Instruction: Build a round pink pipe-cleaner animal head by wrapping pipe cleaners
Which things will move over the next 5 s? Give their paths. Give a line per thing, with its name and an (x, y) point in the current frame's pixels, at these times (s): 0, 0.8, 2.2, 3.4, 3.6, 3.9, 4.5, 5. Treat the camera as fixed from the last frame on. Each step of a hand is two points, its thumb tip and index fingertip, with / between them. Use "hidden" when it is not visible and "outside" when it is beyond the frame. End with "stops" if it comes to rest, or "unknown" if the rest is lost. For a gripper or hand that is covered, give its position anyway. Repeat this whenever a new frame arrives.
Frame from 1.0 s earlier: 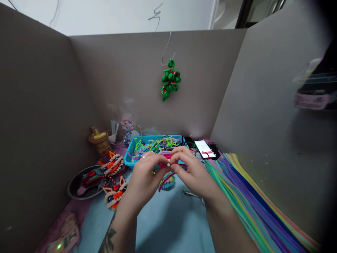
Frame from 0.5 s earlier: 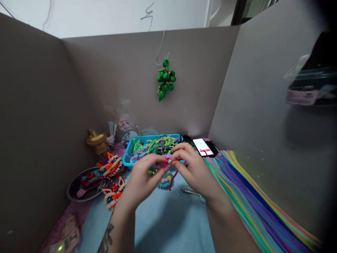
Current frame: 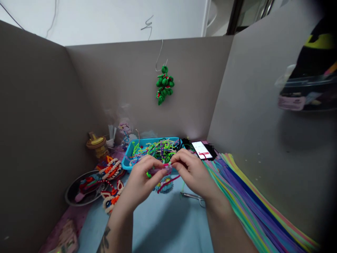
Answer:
left hand: (167, 170)/(165, 171) (166, 171)/(168, 171) (162, 172)/(164, 173) (162, 172)/(163, 169) (159, 173)/(157, 172) (163, 174)/(163, 162) (159, 170)/(159, 172) (157, 172)/(158, 173)
right hand: (176, 162)/(172, 167) (172, 164)/(173, 170) (171, 171)/(161, 168) (171, 168)/(167, 169) (172, 167)/(168, 165) (172, 167)/(169, 169) (176, 168)/(172, 165) (175, 164)/(169, 167)

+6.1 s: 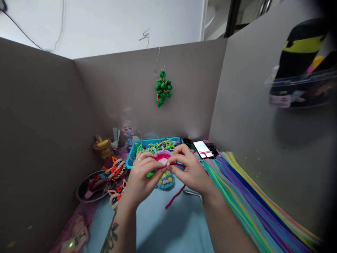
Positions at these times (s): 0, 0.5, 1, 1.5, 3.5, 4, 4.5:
left hand: (164, 170)/(165, 170) (162, 168)/(163, 169) (162, 168)/(164, 169) (166, 171)/(168, 171) (160, 163)/(158, 164) stops
right hand: (169, 165)/(167, 166) (168, 165)/(162, 162) (168, 165)/(160, 160) (171, 165)/(166, 168) unknown

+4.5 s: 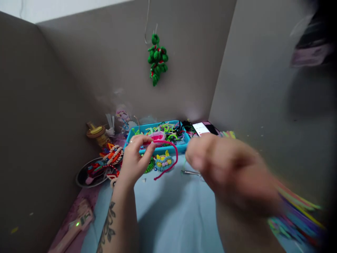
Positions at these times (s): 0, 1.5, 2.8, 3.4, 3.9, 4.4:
round pink pipe-cleaner head with magenta strand: (157, 138) (158, 141) (155, 145) (155, 144) (153, 145) (157, 146)
left hand: (154, 144)/(153, 145) (158, 152)/(160, 147) (156, 147)/(156, 151) (154, 151)/(155, 142) (146, 146)/(147, 145) (149, 146)/(151, 145)
right hand: (191, 152)/(186, 149) (162, 147)/(163, 147) (162, 146)/(154, 144) (167, 144)/(162, 149) (167, 139)/(162, 140) (166, 140)/(163, 146)

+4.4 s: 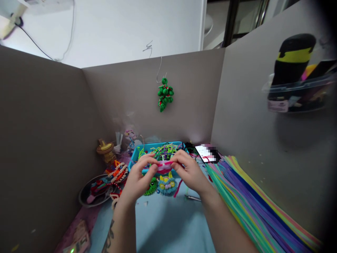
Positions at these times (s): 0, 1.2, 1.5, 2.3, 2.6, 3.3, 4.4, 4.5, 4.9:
round pink pipe-cleaner head with magenta strand: (164, 167) (164, 166) (165, 167) (166, 163) (163, 162) (158, 166) (163, 160) (164, 161) (160, 161)
left hand: (157, 166)/(159, 166) (159, 169)/(160, 171) (160, 168)/(162, 169) (160, 171)/(163, 169) (161, 169)/(162, 170) (156, 168)/(157, 159) (166, 171)/(168, 172) (167, 172)/(169, 172) (162, 169)/(163, 171)
right hand: (172, 162)/(170, 167) (172, 164)/(168, 166) (174, 163)/(169, 160) (176, 167)/(171, 170) (171, 171)/(171, 158) (173, 162)/(174, 167) (169, 163)/(169, 170) (168, 163)/(170, 170) (168, 163)/(163, 161)

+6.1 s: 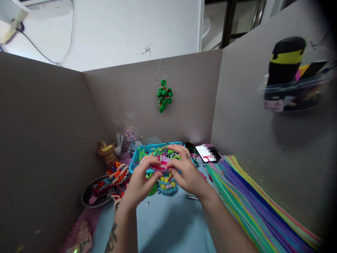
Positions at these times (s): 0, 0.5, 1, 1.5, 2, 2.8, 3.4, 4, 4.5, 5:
left hand: (162, 172)/(161, 167) (159, 168)/(159, 170) (157, 165)/(159, 166) (161, 170)/(163, 172) (157, 167)/(160, 165) (164, 171)/(162, 171) (164, 174)/(160, 174) (165, 172)/(164, 175) stops
right hand: (170, 168)/(167, 170) (174, 165)/(167, 164) (166, 171)/(165, 167) (174, 161)/(172, 166) (171, 165)/(167, 162) (171, 167)/(167, 170) (171, 167)/(167, 170) (168, 168)/(166, 172) (169, 168)/(162, 167) (166, 171)/(161, 171)

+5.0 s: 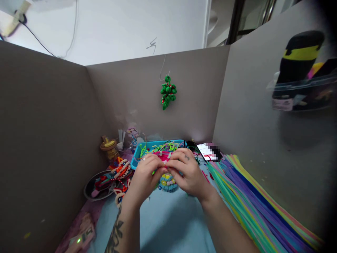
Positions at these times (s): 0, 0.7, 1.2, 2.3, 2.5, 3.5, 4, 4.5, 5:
left hand: (166, 169)/(165, 172) (161, 168)/(160, 166) (163, 169)/(165, 169) (162, 165)/(163, 160) (162, 165)/(164, 165) (164, 165)/(165, 166) (166, 166)/(167, 166) (156, 164)/(158, 166) (157, 163)/(160, 163)
right hand: (169, 168)/(163, 167) (177, 162)/(174, 145) (173, 164)/(170, 166) (174, 159)/(172, 162) (173, 161)/(170, 160) (170, 164)/(162, 160) (171, 162)/(166, 165) (174, 165)/(168, 161) (171, 169)/(174, 159)

